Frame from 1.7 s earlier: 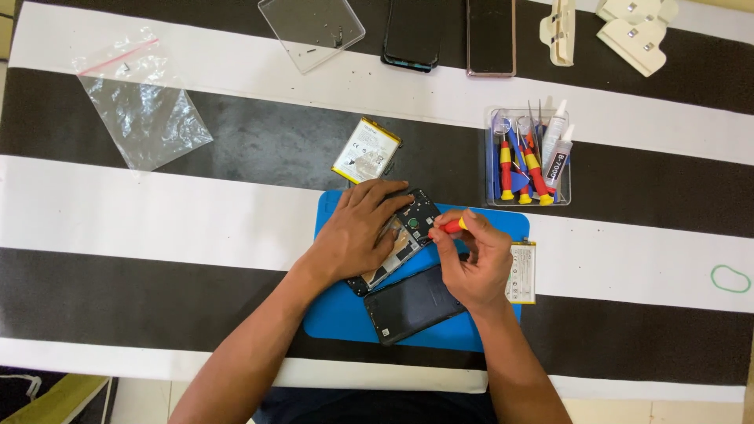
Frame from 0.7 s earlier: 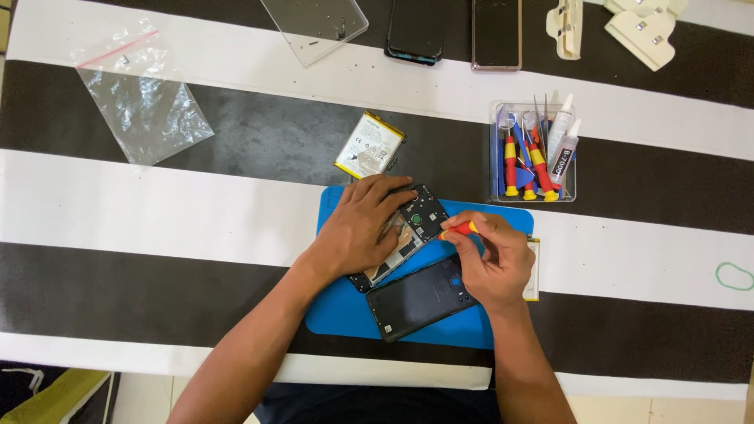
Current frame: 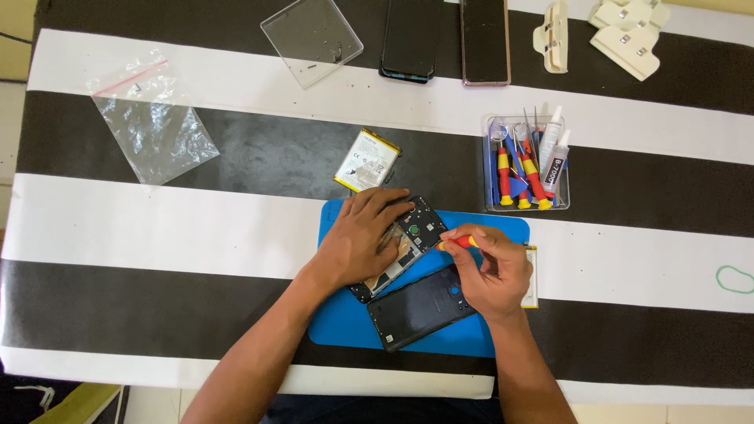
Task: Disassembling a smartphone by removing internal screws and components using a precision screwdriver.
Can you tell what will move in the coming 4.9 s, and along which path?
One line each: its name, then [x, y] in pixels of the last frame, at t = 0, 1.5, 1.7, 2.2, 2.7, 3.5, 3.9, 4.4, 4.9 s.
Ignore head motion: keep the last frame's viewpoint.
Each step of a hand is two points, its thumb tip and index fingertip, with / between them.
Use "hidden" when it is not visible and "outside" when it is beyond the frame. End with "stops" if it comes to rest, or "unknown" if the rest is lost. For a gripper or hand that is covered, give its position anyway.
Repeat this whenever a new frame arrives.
red and yellow precision screwdriver: [463, 241] [454, 249] [453, 251] [439, 250] [444, 244] [444, 243] [451, 242] [450, 240] [446, 229]
right hand: [449, 243]/[473, 233] [438, 251]/[465, 232] [436, 251]/[456, 242] [420, 252]/[437, 236] [437, 244]/[457, 233] [455, 248]/[459, 238] [442, 245]/[455, 229] [446, 244]/[461, 229] [451, 236]/[459, 212]

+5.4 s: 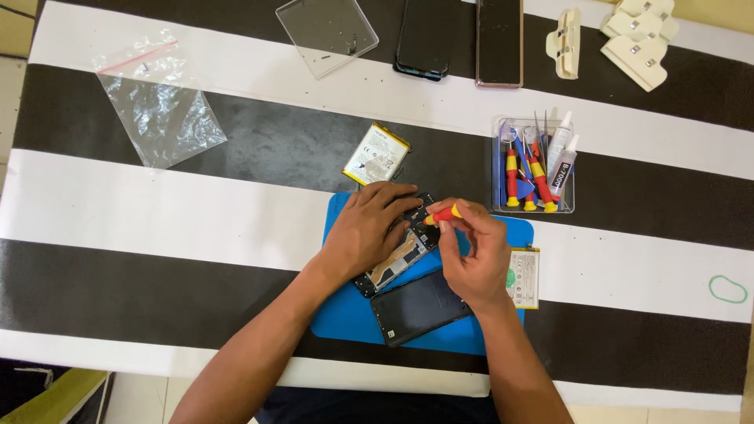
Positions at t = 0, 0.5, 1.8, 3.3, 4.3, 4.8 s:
red and yellow precision screwdriver: [443, 216] [442, 217] [436, 224] [426, 222] [434, 213] [434, 214]
left hand: [405, 225]/[418, 203] [405, 224]/[418, 203] [406, 224]/[419, 201] [432, 233]/[439, 216] [408, 279]/[395, 194] [378, 240]/[381, 235]
right hand: [444, 221]/[461, 199] [440, 225]/[459, 203] [432, 230]/[440, 224] [416, 225]/[421, 208] [435, 214]/[432, 199] [431, 215]/[433, 199]

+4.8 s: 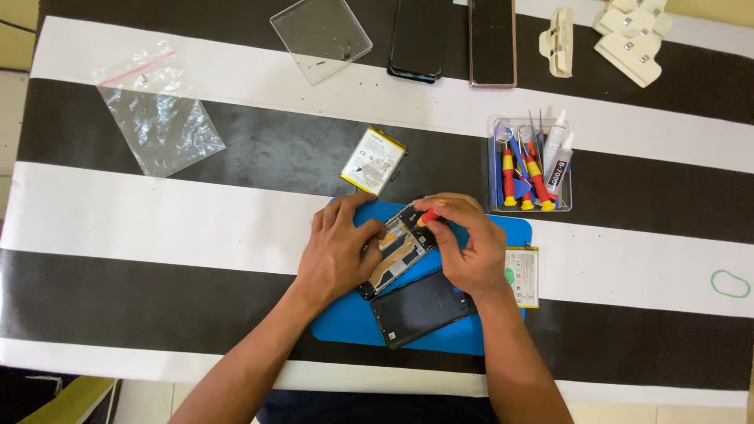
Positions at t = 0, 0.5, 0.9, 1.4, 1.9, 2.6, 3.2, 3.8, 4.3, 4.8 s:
red and yellow precision screwdriver: [429, 216] [428, 211] [427, 216] [426, 219] [439, 204] [430, 205] [425, 207] [429, 201] [423, 206] [420, 210]
left hand: [375, 242]/[379, 237] [375, 244]/[379, 238] [374, 243]/[378, 238] [374, 241]/[381, 234] [379, 237]/[384, 229] [382, 238]/[392, 228] stops
right hand: [426, 217]/[427, 201] [417, 223]/[434, 202] [423, 221]/[430, 209] [420, 223]/[431, 212] [428, 212]/[452, 190] [415, 210]/[436, 194] [418, 208]/[430, 198] [422, 198]/[438, 197] [409, 210]/[422, 206] [412, 210]/[412, 215]

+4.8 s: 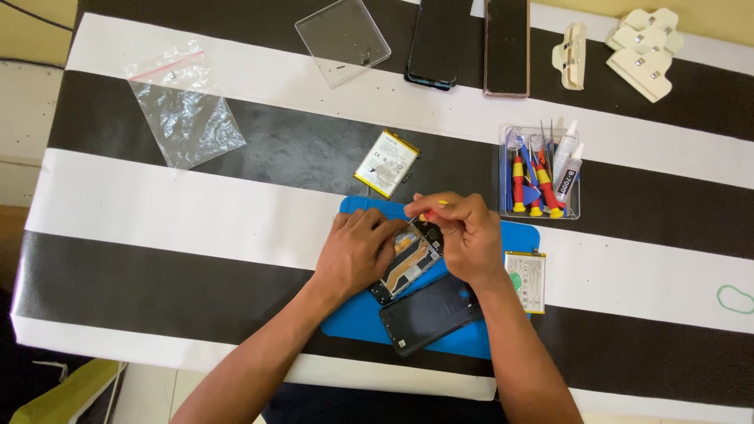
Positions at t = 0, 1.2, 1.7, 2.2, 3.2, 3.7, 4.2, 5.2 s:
left hand: [393, 238]/[401, 229] [393, 238]/[403, 227] [395, 238]/[402, 226] [425, 220]/[433, 213] [423, 222]/[418, 205] [424, 222]/[422, 192] [424, 215]/[434, 211] [430, 214]/[439, 208]
right hand: [425, 210]/[424, 215] [428, 210]/[430, 197] [417, 214]/[431, 206] [427, 212]/[435, 207] [411, 218]/[420, 208] [411, 220]/[421, 205] [419, 219]/[431, 207] [435, 214]/[433, 205]

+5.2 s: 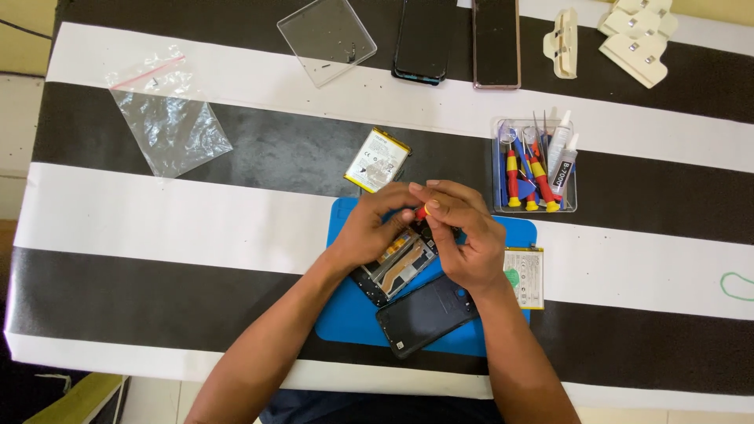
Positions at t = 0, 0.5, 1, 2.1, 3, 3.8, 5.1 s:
red and yellow precision screwdriver: [422, 212] [422, 213] [446, 204] [458, 207] [437, 209] [437, 209] [423, 215]
left hand: [421, 213]/[431, 206] [427, 225]/[417, 200] [414, 222]/[411, 215] [404, 225]/[409, 209] [404, 223]/[410, 212] [403, 224]/[410, 212] [417, 217]/[424, 202]
right hand: [425, 213]/[422, 204] [425, 215]/[424, 206] [445, 205]/[460, 193] [461, 203]/[476, 190] [436, 210]/[448, 199] [435, 210]/[447, 201] [422, 217]/[427, 205]

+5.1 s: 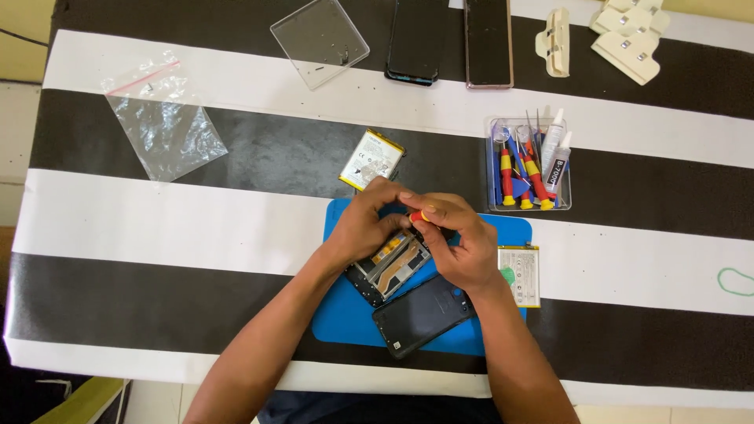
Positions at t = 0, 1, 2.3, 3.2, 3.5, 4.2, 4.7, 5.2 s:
red and yellow precision screwdriver: [417, 216] [420, 214] [450, 194] [440, 192] [437, 195] [423, 202] [427, 196] [422, 204]
left hand: [412, 218]/[419, 202] [422, 227]/[426, 197] [401, 231]/[397, 221] [400, 230]/[400, 218] [399, 229]/[400, 218] [399, 230]/[401, 218] [422, 211]/[435, 183] [407, 215]/[421, 194]
right hand: [415, 218]/[419, 206] [421, 217]/[424, 204] [446, 201]/[466, 178] [432, 197]/[456, 177] [430, 199]/[454, 180] [418, 199]/[420, 195] [414, 204]/[430, 187] [406, 209]/[417, 190]

